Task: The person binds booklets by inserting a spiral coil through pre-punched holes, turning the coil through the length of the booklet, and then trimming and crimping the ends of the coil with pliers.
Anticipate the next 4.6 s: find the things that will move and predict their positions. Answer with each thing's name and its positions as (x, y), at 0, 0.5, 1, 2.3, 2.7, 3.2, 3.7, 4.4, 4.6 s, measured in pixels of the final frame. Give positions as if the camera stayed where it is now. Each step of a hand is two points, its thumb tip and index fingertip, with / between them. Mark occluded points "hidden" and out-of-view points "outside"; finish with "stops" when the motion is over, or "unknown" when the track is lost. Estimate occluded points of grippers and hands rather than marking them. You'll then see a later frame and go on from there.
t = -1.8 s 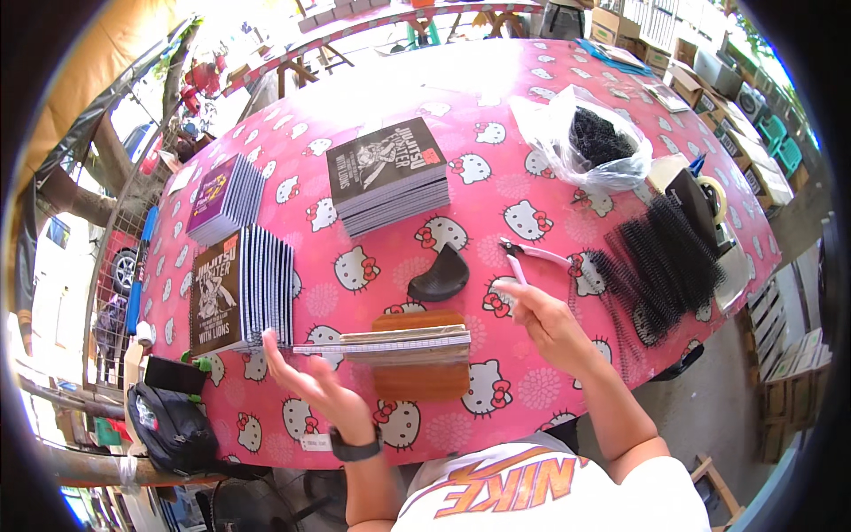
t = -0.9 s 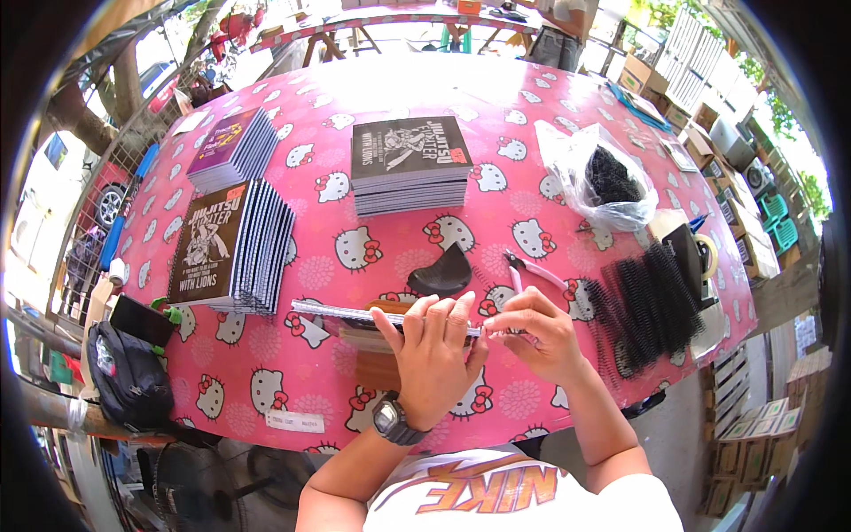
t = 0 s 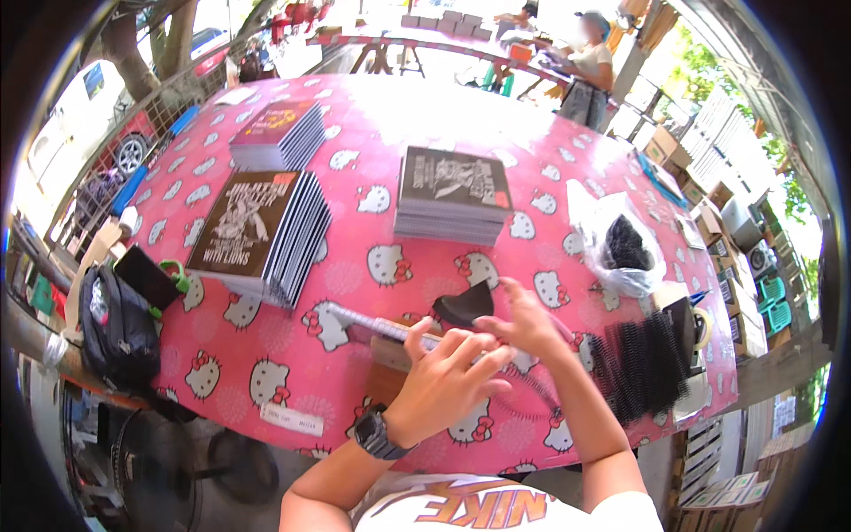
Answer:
black Jiujitsu Fighter booklet: (406, 335) (413, 344) (408, 340) (421, 341) (419, 340) (418, 339) (423, 348) stops
black wedge-shaped rubber pad: (465, 305) (490, 323) (516, 339) (514, 349) (508, 351) (497, 337) (490, 328) (455, 321) (449, 302)
black spiral coil: (529, 382) (529, 382) (529, 382) (510, 393) (509, 392) (504, 374) (490, 380) (468, 369) (470, 364)
left hand: (505, 375)/(504, 363) (492, 370)/(489, 362) (493, 376)/(481, 365) (469, 369)/(458, 357) (462, 355)/(456, 354) (401, 334)/(335, 264) (396, 331)/(350, 276) (382, 320)/(367, 284) (381, 317)/(366, 283)
right hand: (479, 323)/(507, 278) (500, 329)/(477, 316) (552, 353)/(501, 338) (545, 377)/(506, 343) (541, 380)/(501, 344) (503, 360)/(497, 329) (495, 349)/(486, 323) (474, 321)/(450, 315) (462, 305)/(444, 300)

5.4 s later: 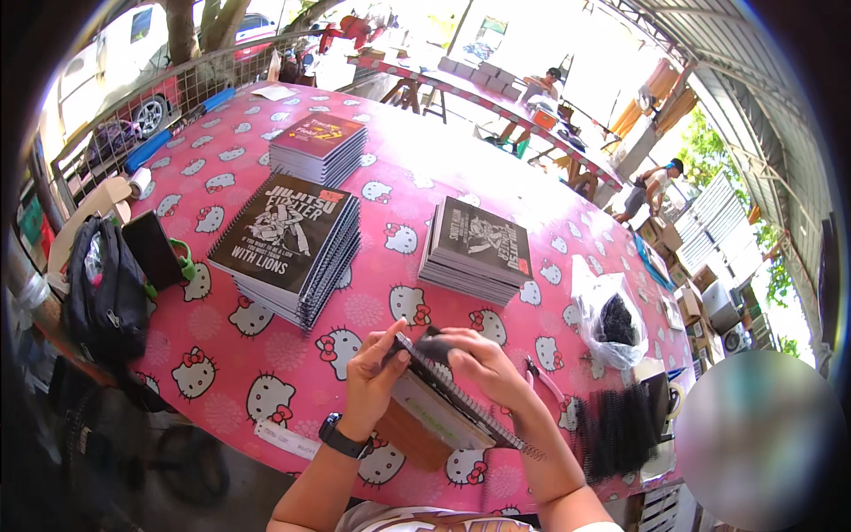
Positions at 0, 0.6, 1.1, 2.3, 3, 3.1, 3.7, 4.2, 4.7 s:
black Jiujitsu Fighter booklet: (449, 390) (518, 414) (530, 429) (286, 235) (293, 224) stops
black Jiujitsu Fighter booklet: (483, 238) (483, 238) (483, 238) (483, 238) (483, 238) (490, 240) (453, 349) (469, 395) (462, 401)
black wedge-shaped rubber pad: (436, 347) (467, 348) stops
black spiral coil: (468, 398) (516, 394) (509, 398) (326, 276) (318, 252) (318, 252) hidden hidden hidden
left hand: (408, 354)/(404, 320) (496, 392)/(499, 377) (508, 404)/(516, 396) (195, 242)/(220, 226) (143, 330)/(148, 310) (169, 345)/(171, 330) (383, 349)/(383, 310) (420, 348)/(420, 321) (425, 358)/(420, 333)
right hand: (448, 360)/(434, 340) (522, 403)/(529, 378) (522, 410)/(536, 402) (344, 191)/(345, 194) (464, 256)/(469, 244) (480, 267)/(481, 262) (497, 423)/(509, 399) (508, 443)/(520, 429) (478, 450)/(487, 431)

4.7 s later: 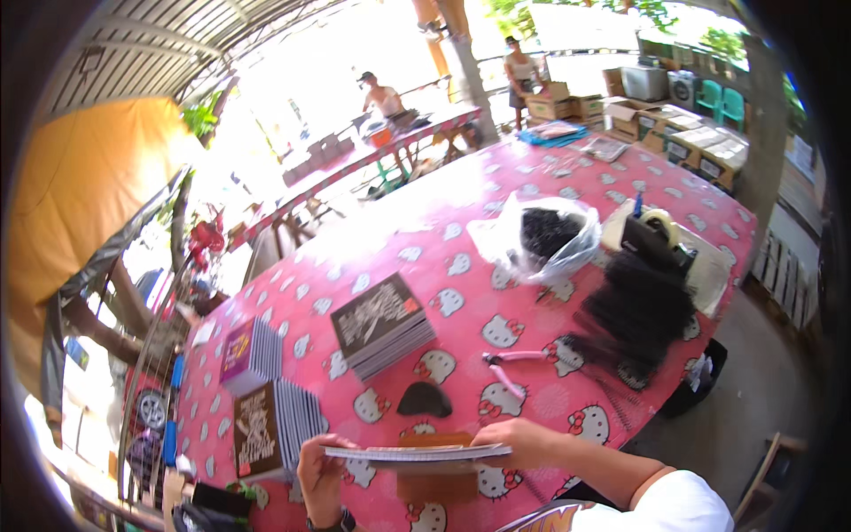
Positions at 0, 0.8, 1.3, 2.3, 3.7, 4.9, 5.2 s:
black Jiujitsu Fighter booklet: (418, 454) (404, 449) (392, 455) (391, 451) (406, 457) (416, 451) (402, 454)
black wedge-shaped rubber pad: (424, 400) (424, 400) (424, 400) (424, 400) (434, 416) (462, 429) (451, 431)
black spiral coil: hidden hidden (480, 414) (477, 439) hidden (486, 452) (480, 457)
left hand: (345, 458)/(340, 442) (327, 453)/(337, 435) (459, 449)/(433, 440) (476, 452)/(447, 425) (424, 459)/(424, 448) (441, 459)/(419, 452) (431, 456)/(404, 447)
right hand: (482, 468)/(476, 449) (489, 445)/(486, 421) (486, 425)/(465, 404) (470, 448)/(459, 434) (442, 437)/(435, 406) (475, 462)/(462, 441) (465, 449)/(449, 432)

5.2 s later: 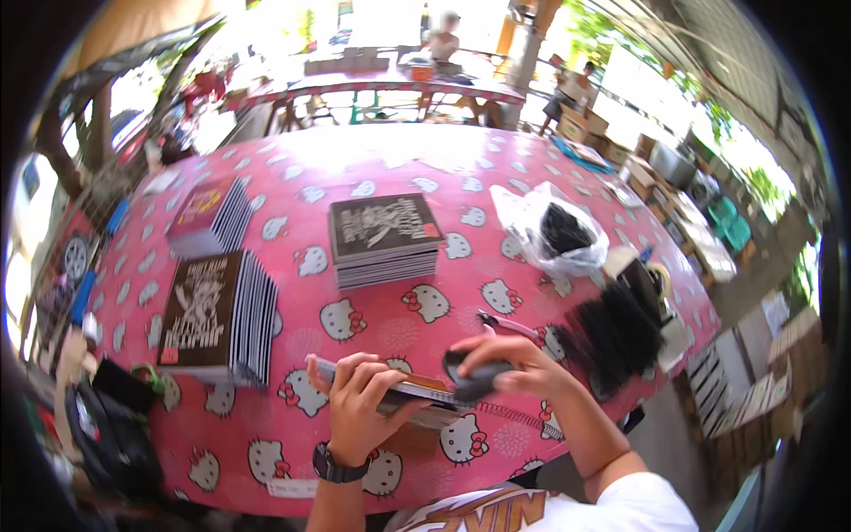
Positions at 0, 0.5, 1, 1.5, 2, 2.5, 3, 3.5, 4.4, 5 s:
black Jiujitsu Fighter booklet: (396, 387) (362, 382) (371, 391) (369, 388) (371, 393) (381, 396) (456, 408) (462, 410) (213, 337) (199, 308)
black wedge-shaped rubber pad: (475, 375) (454, 384) (442, 392) (412, 356) (383, 343) (380, 339) (416, 343) stops
black spiral coil: (505, 412) (492, 410) (494, 418) (468, 409) (419, 384) (423, 377) (468, 383) (451, 383) (172, 320) (166, 311)
left hand: (421, 398)/(400, 380) (411, 380)/(372, 344) (371, 379)/(350, 354) (363, 369)/(337, 335) (345, 365)/(337, 336) (347, 363)/(341, 334) (437, 390)/(436, 376) (448, 388)/(443, 375) (148, 362)/(151, 363) (155, 349)/(154, 340)
right hand: (491, 399)/(464, 376) (490, 405)/(447, 380) (475, 413)/(436, 390) (417, 385)/(402, 358) (399, 354)/(387, 342) (390, 345)/(382, 335) (443, 399)/(453, 371) (451, 400)/(456, 379) (503, 350)/(500, 343) (484, 354)/(481, 352)

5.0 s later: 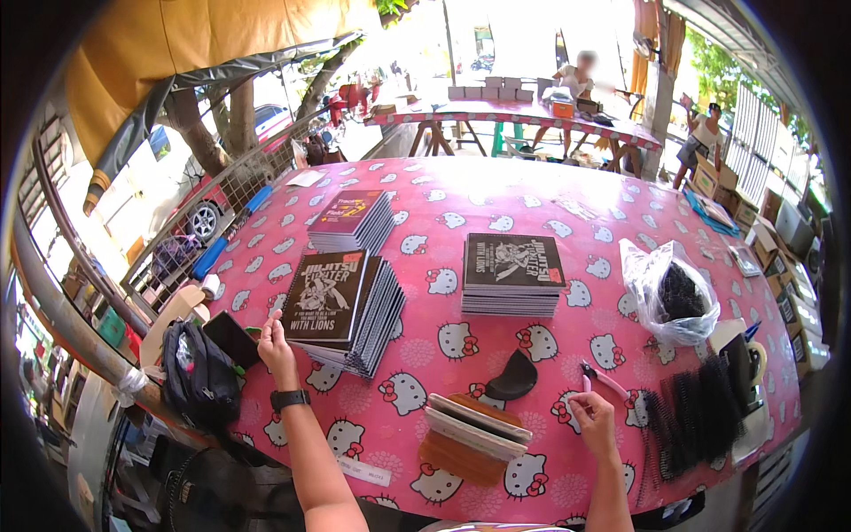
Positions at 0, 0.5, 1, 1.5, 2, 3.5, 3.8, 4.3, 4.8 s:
black Jiujitsu Fighter booklet: (515, 261) (515, 261) (512, 258) (546, 366) (482, 409) (459, 414) (454, 413) (458, 412) (451, 410)
black spiral coil: hidden hidden hidden hidden hidden (602, 425) (567, 439) (558, 446) (558, 487)
left hand: (273, 320)/(274, 312) (361, 331)/(342, 290) (489, 290)/(495, 269) (501, 396)/(524, 382) (410, 392)/(407, 383) (444, 414)/(385, 373) (529, 446)/(515, 419) (532, 444)/(528, 414) (527, 454)/(530, 439)
right hand: (572, 404)/(571, 401) (559, 398)/(559, 391) (543, 394)/(543, 389) (594, 377)/(577, 363) (541, 448)/(539, 427) (608, 426)/(604, 407) (552, 445)/(551, 426) (543, 452)/(541, 439) (524, 414)/(517, 382)

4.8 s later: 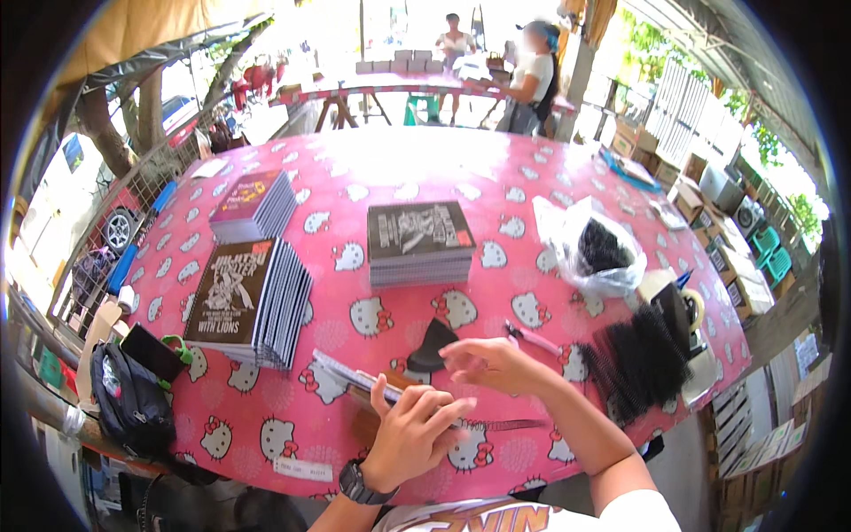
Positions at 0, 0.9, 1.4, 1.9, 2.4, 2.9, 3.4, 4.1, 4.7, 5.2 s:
black Jiujitsu Fighter booklet: (379, 390) (385, 388) (390, 392) (381, 386) (394, 393) (398, 403) (393, 404) (389, 393) (387, 390) (408, 374)
black wedge-shaped rubber pad: (431, 347) (482, 383) (481, 388) (474, 383) (487, 392) (475, 398) (459, 416) (437, 378) (396, 376) (433, 373)
black spiral coil: (503, 426) (503, 426) (503, 426) (503, 426) (503, 426) (510, 450) (497, 451) (467, 429) (469, 425) (484, 415)
left hand: (466, 426)/(467, 410) (463, 435)/(460, 417) (459, 436)/(452, 419) (456, 434)/(456, 422) (441, 428)/(444, 405) (425, 427)/(418, 392) (403, 415)/(389, 382) (399, 409)/(382, 364) (378, 386)/(306, 327) (374, 362)/(343, 316)
right hand: (457, 385)/(442, 352) (487, 400)/(468, 377) (505, 410)/(470, 381) (459, 408)/(472, 370) (505, 422)/(475, 389) (467, 441)/(454, 404) (456, 436)/(437, 402) (432, 405)/(420, 379) (430, 401)/(405, 380) (455, 375)/(433, 355)

